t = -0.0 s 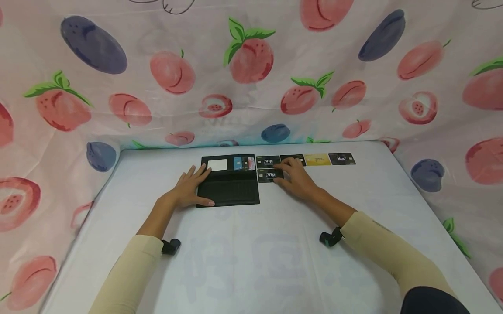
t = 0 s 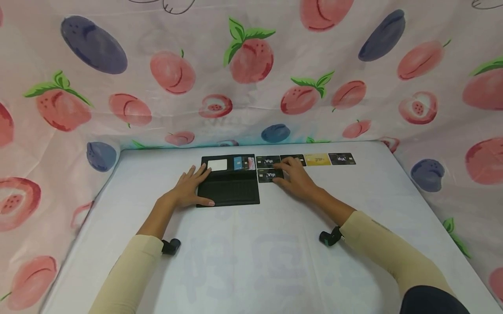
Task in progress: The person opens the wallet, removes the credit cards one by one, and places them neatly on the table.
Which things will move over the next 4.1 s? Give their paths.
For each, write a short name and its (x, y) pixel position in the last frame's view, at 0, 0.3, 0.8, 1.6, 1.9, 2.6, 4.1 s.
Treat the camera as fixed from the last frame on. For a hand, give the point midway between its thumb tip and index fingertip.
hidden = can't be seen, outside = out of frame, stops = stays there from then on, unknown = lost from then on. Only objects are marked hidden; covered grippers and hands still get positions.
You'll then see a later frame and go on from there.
right hand: (274, 172) (268, 169) (254, 164) (239, 163) (240, 163) (239, 163) (247, 162)

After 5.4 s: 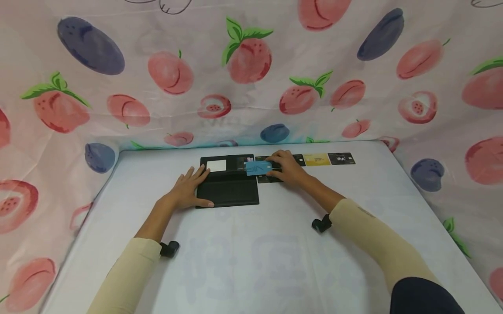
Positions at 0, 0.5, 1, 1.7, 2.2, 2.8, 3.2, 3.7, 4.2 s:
blue card: (259, 167) (265, 171) (275, 173) (290, 173) (295, 174) stops
right hand: (267, 167) (273, 170) (283, 173) (297, 173) (303, 174) (304, 175) (304, 174) (303, 174) (287, 167)

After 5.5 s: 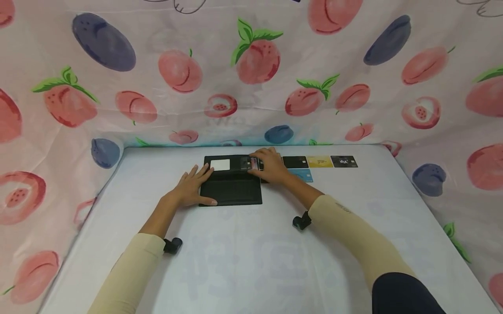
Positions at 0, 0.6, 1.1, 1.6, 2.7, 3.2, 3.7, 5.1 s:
black VIP card: (244, 163) (244, 162) (244, 163) (243, 162) (244, 163) (249, 162) (253, 162) (273, 168)
right hand: (250, 163) (244, 163) (244, 162) (247, 162) (248, 162) (254, 162) (259, 162) (277, 167)

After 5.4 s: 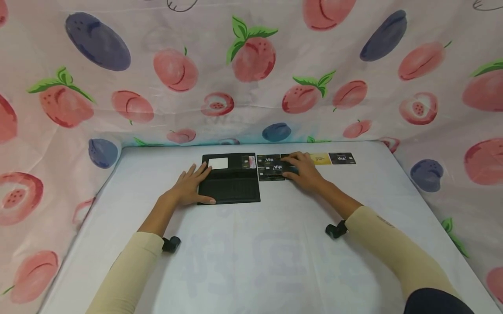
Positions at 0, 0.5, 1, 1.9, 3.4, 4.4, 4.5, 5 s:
black VIP card: (277, 167) (287, 170) (295, 171) (312, 171) (323, 172) stops
right hand: (283, 166) (292, 168) (300, 169) (317, 169) (329, 171) (328, 170) (324, 169) (307, 168)

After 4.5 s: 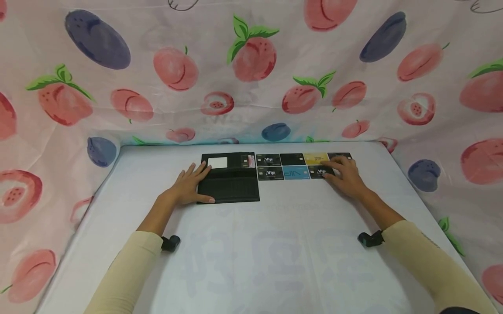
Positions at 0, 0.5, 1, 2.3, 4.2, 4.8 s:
right hand: (323, 169) (306, 167) (287, 164) (249, 160) (253, 160) (254, 160)

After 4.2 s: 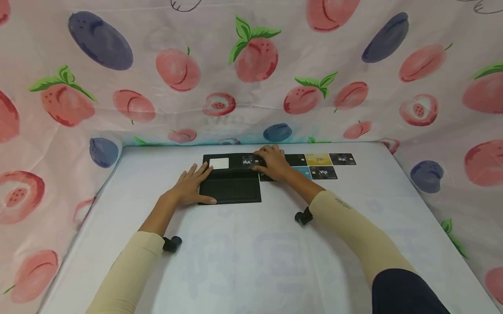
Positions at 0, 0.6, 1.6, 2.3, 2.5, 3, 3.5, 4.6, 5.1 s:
black VIP card: (248, 160) (250, 160) (265, 163) (281, 165) (288, 166) (299, 167) (308, 168) (332, 170) (341, 171)
right hand: (254, 161) (255, 160) (270, 163) (288, 164) (294, 165) (305, 166) (314, 167) (337, 169) (347, 170)

